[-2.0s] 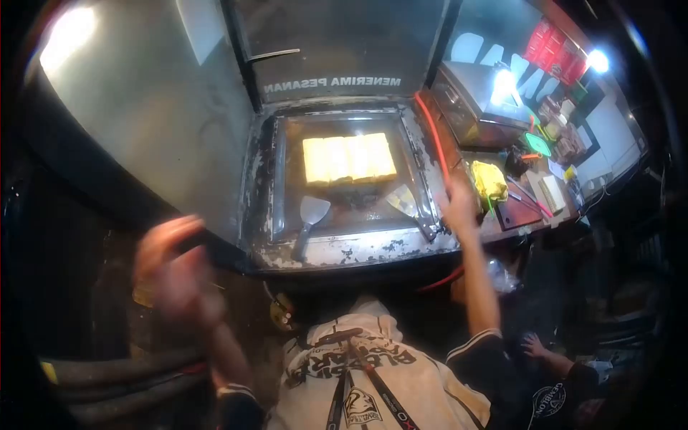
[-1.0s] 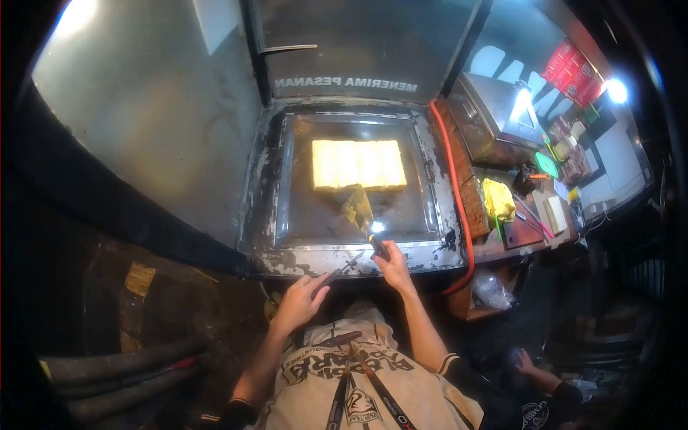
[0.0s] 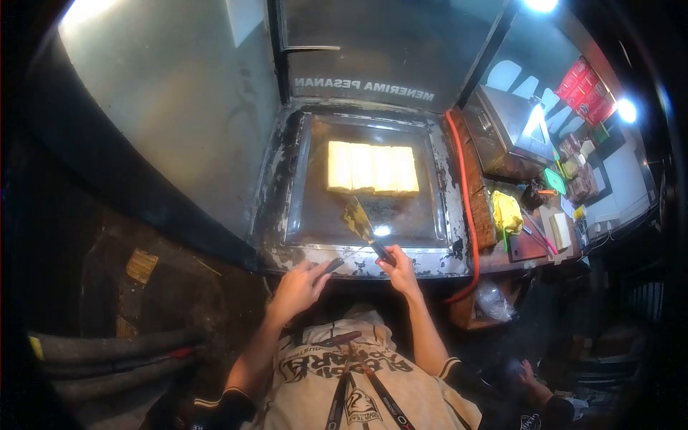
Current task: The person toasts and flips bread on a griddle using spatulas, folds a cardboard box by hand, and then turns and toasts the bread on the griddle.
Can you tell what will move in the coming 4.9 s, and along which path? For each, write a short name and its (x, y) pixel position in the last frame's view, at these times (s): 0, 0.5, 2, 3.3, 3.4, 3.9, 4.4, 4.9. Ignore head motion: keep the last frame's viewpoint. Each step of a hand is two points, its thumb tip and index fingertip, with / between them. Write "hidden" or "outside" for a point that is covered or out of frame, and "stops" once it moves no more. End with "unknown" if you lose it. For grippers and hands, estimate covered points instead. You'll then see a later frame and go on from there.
small steel spatula with black handle: (346, 258) (356, 256) (357, 225) (324, 247) (313, 253) (307, 242) (298, 234) (305, 228)
wide steel scraper with dark handle: (364, 229) (378, 219) (390, 218) (396, 221) (397, 221) (381, 213) (370, 227) (372, 211)
left hand: (326, 276)/(328, 262) (336, 278)/(338, 262) (355, 245)/(353, 231) (324, 273)/(317, 260) (314, 273)/(306, 262) (306, 267)/(301, 260) (295, 257)/(296, 255) (306, 251)/(301, 247)
right hand: (381, 262)/(382, 253) (386, 255)/(389, 245) (400, 253)/(403, 244) (412, 243)/(415, 226) (412, 242)/(414, 226) (381, 238)/(384, 229) (370, 246)/(371, 240) (374, 235)/(378, 224)

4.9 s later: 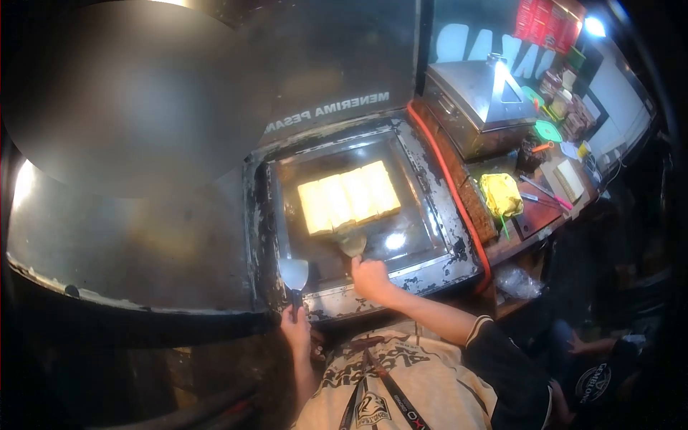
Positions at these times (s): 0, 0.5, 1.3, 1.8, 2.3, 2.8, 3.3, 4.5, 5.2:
small steel spatula with black handle: (295, 286) (288, 250) (304, 248) (324, 265) (308, 240) (342, 241) (307, 244) (345, 183) (351, 200)
wide steel scraper with dark handle: (354, 249) (429, 211) (421, 209) (425, 233) (397, 252) (410, 254) (372, 238) (429, 183) (405, 199)
buttered bread block: (325, 204) (325, 204) (333, 215) (350, 223) (341, 228) (373, 240) (333, 229) (326, 202) (326, 202)
buttered bread block: (372, 191) (372, 191) (381, 196) (394, 192) (387, 171) (387, 171) (387, 171) (369, 182) (375, 191)
left hand: (301, 308)/(297, 305) (295, 266)/(291, 263) (304, 267)/(297, 261) (322, 289)/(320, 285) (305, 260)/(298, 254) (332, 260)/(331, 251) (304, 258)/(301, 248) (347, 202)/(337, 195) (349, 210)/(343, 203)
right hand: (360, 274)/(361, 263) (435, 226)/(438, 223) (425, 226)/(427, 224) (439, 244)/(441, 236) (412, 260)/(412, 257) (418, 262)/(417, 250) (389, 252)/(389, 239) (436, 208)/(435, 197) (420, 212)/(419, 200)

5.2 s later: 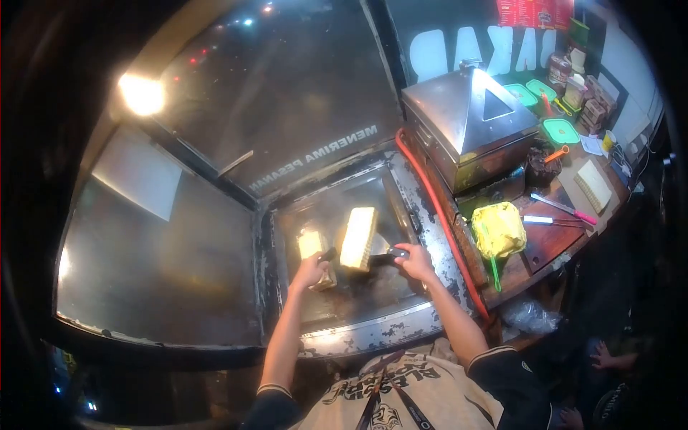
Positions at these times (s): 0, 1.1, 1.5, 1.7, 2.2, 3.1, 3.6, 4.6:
small steel spatula with black handle: (332, 252) (291, 289) (301, 295) (318, 309) (311, 296) (299, 303) (301, 314) (270, 363)
wide steel scraper with dark handle: (384, 248) (353, 257) (367, 265) (368, 268) (365, 267) (357, 298) (321, 291) (283, 284)
buttered bread block: (359, 239) (336, 250) (342, 243) stops
left hand: (329, 262)/(326, 254) (300, 303)/(293, 298) (305, 318)/(300, 311) (317, 333)/(312, 325) (311, 317)/(307, 311) (298, 326)/(294, 319) (297, 338)/(294, 331) (270, 388)/(268, 381)
right hand: (399, 260)/(399, 247) (376, 265)/(369, 255) (394, 275)/(388, 262) (399, 283)/(394, 268) (392, 281)/(394, 267) (380, 312)/(380, 314) (348, 302)/(354, 293) (286, 261)/(290, 259)

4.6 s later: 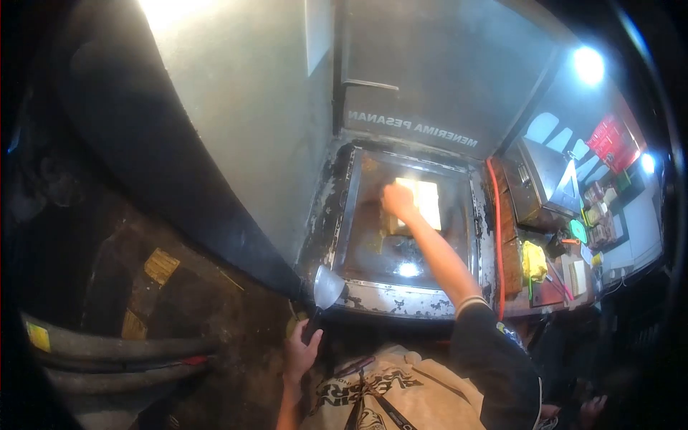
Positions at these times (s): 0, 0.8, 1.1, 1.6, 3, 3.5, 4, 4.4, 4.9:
small steel spatula with black handle: (323, 300) (333, 289) (345, 292) (368, 280) (386, 282) (395, 272) stops
wide steel scraper with dark handle: (385, 218) (395, 229) (449, 251) (446, 252) (464, 256) (465, 278) stops
left hand: (319, 333)/(311, 323) (327, 321)/(321, 311) (338, 323)/(333, 313) (370, 309)/(364, 302) (397, 302)/(385, 301) (416, 273)/(412, 262) (546, 223)/(549, 206) (594, 189)/(599, 173) unknown
right hand: (388, 198)/(390, 199) (408, 245)/(404, 239) (463, 260)/(460, 256) (457, 267)/(463, 264) (488, 275)/(488, 267) (540, 260)/(541, 259) unknown

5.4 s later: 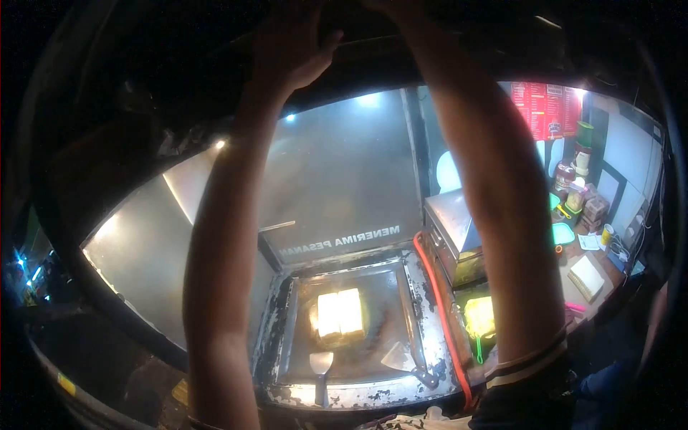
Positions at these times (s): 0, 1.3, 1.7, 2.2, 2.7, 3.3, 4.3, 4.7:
brown cardboard box blank: hidden (430, 409) outside outside outside outside outside outside
left hand: (342, 24)/outside (341, 415)/(345, 416) outside (440, 417)/(466, 414) (410, 394)/(432, 403) (357, 393)/(367, 407) (322, 392)/(318, 415) (310, 391)/(310, 414)
right hand: outside (497, 404)/(545, 388) outside outside/(442, 426) outside outside outside outside

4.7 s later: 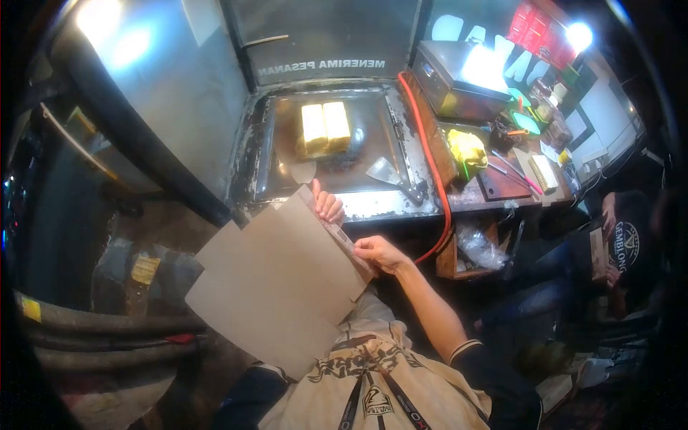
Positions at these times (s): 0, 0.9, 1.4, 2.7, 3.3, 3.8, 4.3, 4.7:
brown cardboard box blank: (279, 284) (285, 277) (276, 282) (274, 295) (281, 289) (309, 276) (331, 241) (335, 258)
left hand: (315, 182)/(317, 209) (284, 197)/(294, 220) (274, 213)/(286, 235) (265, 218)/(276, 244) (277, 240)/(291, 253) (280, 267)/(293, 268) (292, 267)/(300, 265) (318, 268)/(330, 260)
right hand: (353, 248)/(352, 253) (331, 233)/(336, 227) (298, 297)/(299, 261) (333, 284)/(334, 281) (323, 260)/(328, 256) (350, 248)/(350, 239) (371, 239)/(368, 229) (351, 249)/(351, 235)

